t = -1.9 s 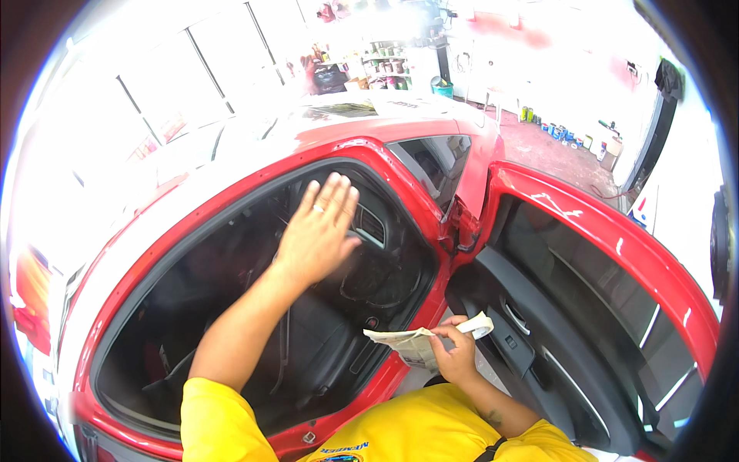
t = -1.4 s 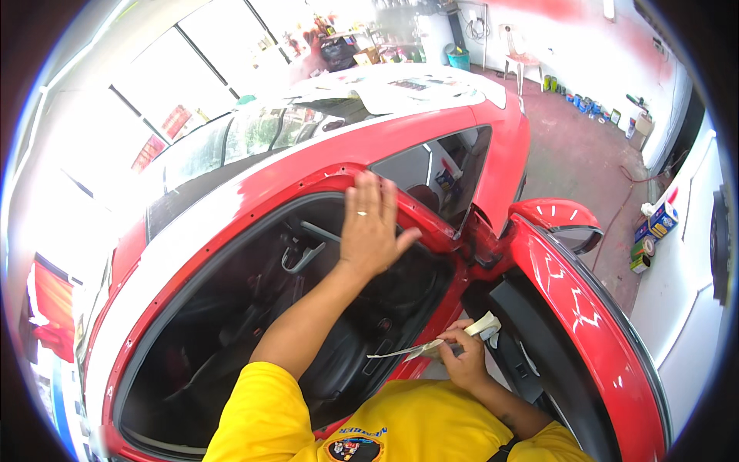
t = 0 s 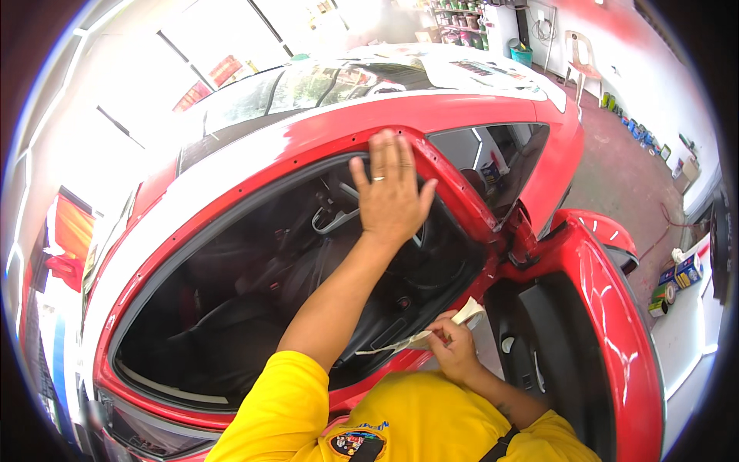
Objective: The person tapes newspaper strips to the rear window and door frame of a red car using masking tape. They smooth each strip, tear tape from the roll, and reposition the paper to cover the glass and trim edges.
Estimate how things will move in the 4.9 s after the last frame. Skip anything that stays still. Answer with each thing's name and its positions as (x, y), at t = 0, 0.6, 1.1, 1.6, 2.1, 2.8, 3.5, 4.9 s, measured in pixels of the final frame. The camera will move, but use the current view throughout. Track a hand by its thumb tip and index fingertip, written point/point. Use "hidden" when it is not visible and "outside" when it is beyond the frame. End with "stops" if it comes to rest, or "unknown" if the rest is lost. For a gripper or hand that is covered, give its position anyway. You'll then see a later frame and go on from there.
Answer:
newspaper strip: (406, 343) (404, 351) (349, 404) (352, 393) (337, 409) (349, 403) (343, 402) (425, 355)
roll of masking tape: (469, 314) (456, 312) (375, 359) (356, 348) (335, 366) (352, 360) (347, 359) (491, 339)
left hand: (431, 183)/(401, 139) (347, 213)/(335, 159) (122, 360)/(101, 376) (193, 302)/(138, 280) (118, 362)/(97, 377) (124, 357)/(99, 359) (198, 368)/(162, 330) (438, 265)/(451, 237)
right hand: (429, 337)/(431, 331) (423, 336)/(426, 333) (359, 382)/(357, 380) (350, 372)/(347, 372) (337, 394)/(334, 391) (347, 385)/(342, 383) (347, 386)/(343, 383) (451, 345)/(453, 342)

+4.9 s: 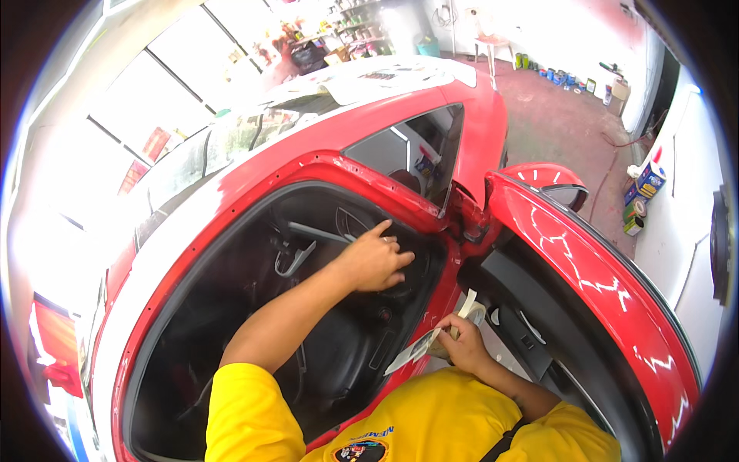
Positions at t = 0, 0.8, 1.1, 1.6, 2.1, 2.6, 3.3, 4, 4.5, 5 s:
newspaper strip: (416, 350) (351, 302) (316, 312) (326, 336) (344, 272) (303, 271) (276, 242) (268, 229) (261, 232) (264, 233)
roll of masking tape: (472, 314) (434, 262) (394, 264) (391, 278) (383, 273) (439, 243) (436, 180) (419, 129) stops
left hand: (397, 263)/(400, 234) (346, 340)/(353, 274) (281, 303)/(297, 296) (282, 297)/(308, 294) (378, 337)/(342, 326) (241, 306)/(247, 295) (198, 238)/(195, 240) (203, 247)/(195, 253) (191, 253)/(184, 259) (189, 248)/(182, 254)
right hand: (437, 332)/(438, 329) (382, 293)/(387, 286) (343, 312)/(338, 289) (346, 316)/(349, 305) (343, 261)/(352, 265) (392, 215)/(419, 189) (378, 214)/(383, 199) (360, 157)/(374, 151) (366, 156)/(375, 148) (362, 152)/(377, 145)

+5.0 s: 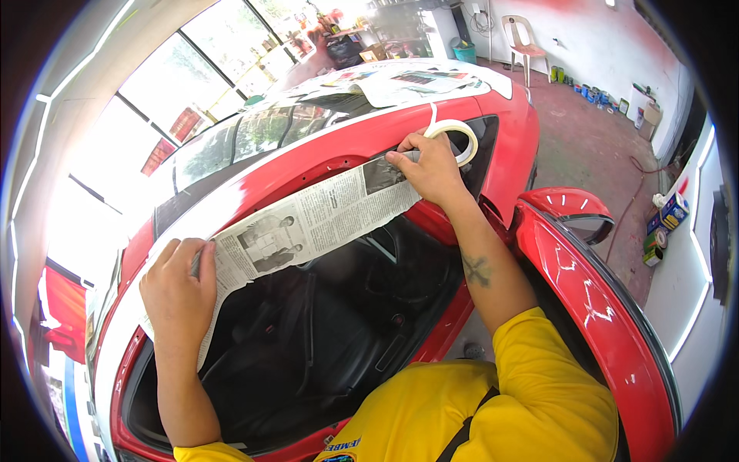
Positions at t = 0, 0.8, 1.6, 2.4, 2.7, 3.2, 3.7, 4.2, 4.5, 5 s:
newspaper strip: (283, 236) (277, 237) (279, 236) (277, 225) (275, 221) (290, 231) (276, 225) (279, 227) (280, 231) (285, 237)
roll of masking tape: (451, 143) (434, 186) (420, 194) (413, 191) (433, 162) (428, 149) stops
left hand: (206, 246)/(199, 251) (206, 243)/(197, 248) (211, 250)/(202, 253) (204, 228)/(195, 239) (209, 224)/(199, 233) (239, 269)/(230, 279) (218, 250)/(211, 260) (216, 252)/(212, 257) (225, 263)/(222, 266) (215, 252)/(206, 252)
right hand: (390, 160)/(406, 153) (380, 188)/(376, 167) (360, 206)/(362, 164) (357, 201)/(354, 163) (361, 167)/(368, 152) (353, 167)/(368, 149) (352, 165)/(367, 143) (353, 163)/(365, 150) (350, 160)/(364, 147) (345, 159)/(362, 149)

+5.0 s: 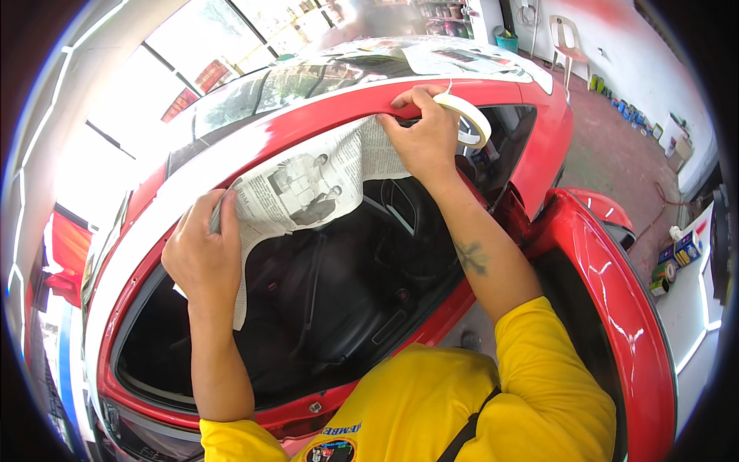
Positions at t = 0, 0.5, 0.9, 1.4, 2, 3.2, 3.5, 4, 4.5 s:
newspaper strip: (306, 187) (301, 187) (302, 185) (304, 193) (301, 188) (301, 188) (299, 188) (296, 188) (275, 202)
roll of masking tape: (463, 121) (444, 145) (444, 148) (443, 146) (446, 130) (433, 158) (431, 159) (401, 167) (382, 172)
left hand: (229, 195)/(219, 194) (228, 194)/(221, 195) (228, 195)/(218, 201) (225, 201)/(218, 203) (223, 196)/(205, 217) (220, 202)/(203, 218) (222, 199)/(206, 215) (209, 216)/(196, 226) (165, 259)/(164, 257)
right hand: (380, 118)/(400, 110) (381, 125)/(385, 112) (384, 137)/(374, 119) (382, 145)/(373, 119) (360, 125)/(377, 116) (371, 140)/(366, 122) (365, 150)/(363, 125) (334, 171)/(324, 138) (315, 183)/(309, 146)

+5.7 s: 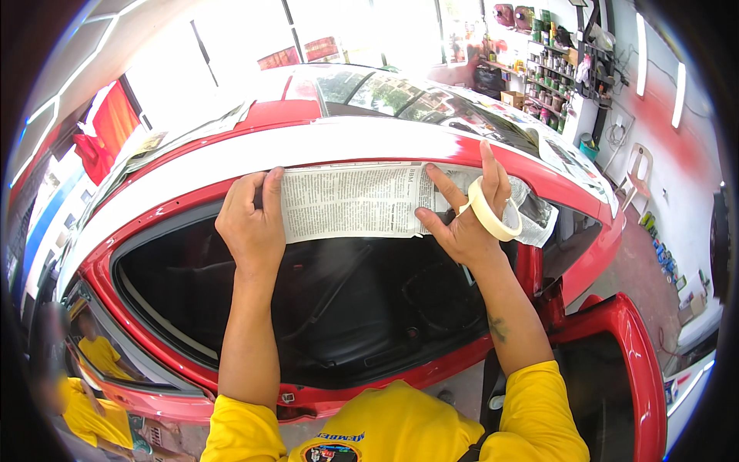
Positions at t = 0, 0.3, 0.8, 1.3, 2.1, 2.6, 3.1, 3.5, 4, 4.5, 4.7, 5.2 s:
newspaper strip: (410, 201) (405, 199) (400, 198) (408, 200) (403, 200) (400, 199) (413, 198) (393, 197) (389, 197) (386, 197) (380, 197) (382, 204)
roll of masking tape: (495, 210) (492, 204) (480, 201) (484, 189) (478, 201) (467, 205) (503, 202) (452, 196) (444, 194) (430, 193) (419, 192) (386, 186)
left hand: (275, 171)/(266, 175) (286, 184)/(273, 179) (283, 186)/(275, 191) (286, 189)/(277, 195) (282, 174)/(272, 178) (291, 176)/(278, 176) (290, 178)/(278, 180) (291, 178)/(281, 180) (288, 180)/(281, 177) (286, 177)/(279, 178) (286, 179)/(280, 182) (285, 174)/(280, 185)
right hand: (419, 210)/(430, 170) (420, 208)/(429, 168) (402, 210)/(402, 169) (402, 207)/(400, 166) (401, 210)/(398, 173) (393, 208)/(390, 170) (427, 203)/(427, 169) (371, 212)/(367, 174) (365, 212)/(355, 175) (352, 205)/(344, 171) (342, 202)/(333, 171) (321, 196)/(306, 167)

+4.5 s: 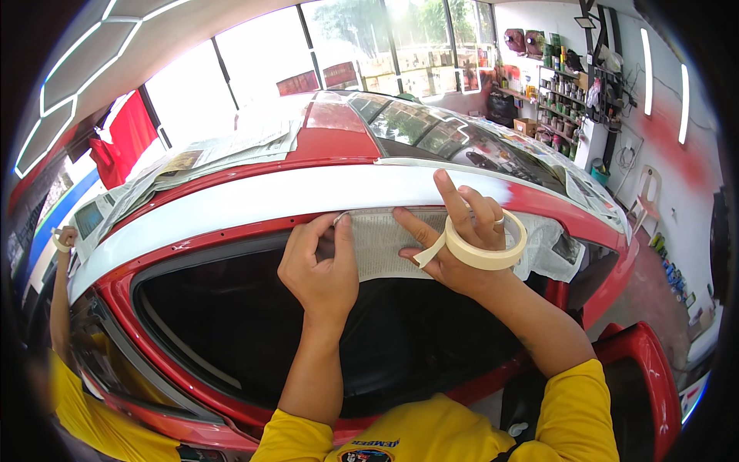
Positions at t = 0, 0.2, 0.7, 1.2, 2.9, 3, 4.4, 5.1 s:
newspaper strip: (436, 239) (430, 239) (433, 245) (446, 242) (464, 238) stops
roll of masking tape: (485, 239) (475, 238) (446, 231) (536, 231) (462, 390) (470, 387) (518, 297) (541, 284)
left hand: (344, 217)/(334, 216) (343, 218)/(334, 221) (341, 212)/(334, 223) (326, 210)/(319, 242) (441, 388)/(443, 385) (445, 386)/(446, 384) (513, 243)/(546, 233) (522, 239)/(525, 235)
right hand: (407, 247)/(403, 214) (398, 244)/(392, 213) (378, 238)/(367, 208) (463, 245)/(464, 208) (467, 393)/(482, 356) (472, 390)/(486, 352) (506, 272)/(527, 270) (503, 264)/(545, 254)

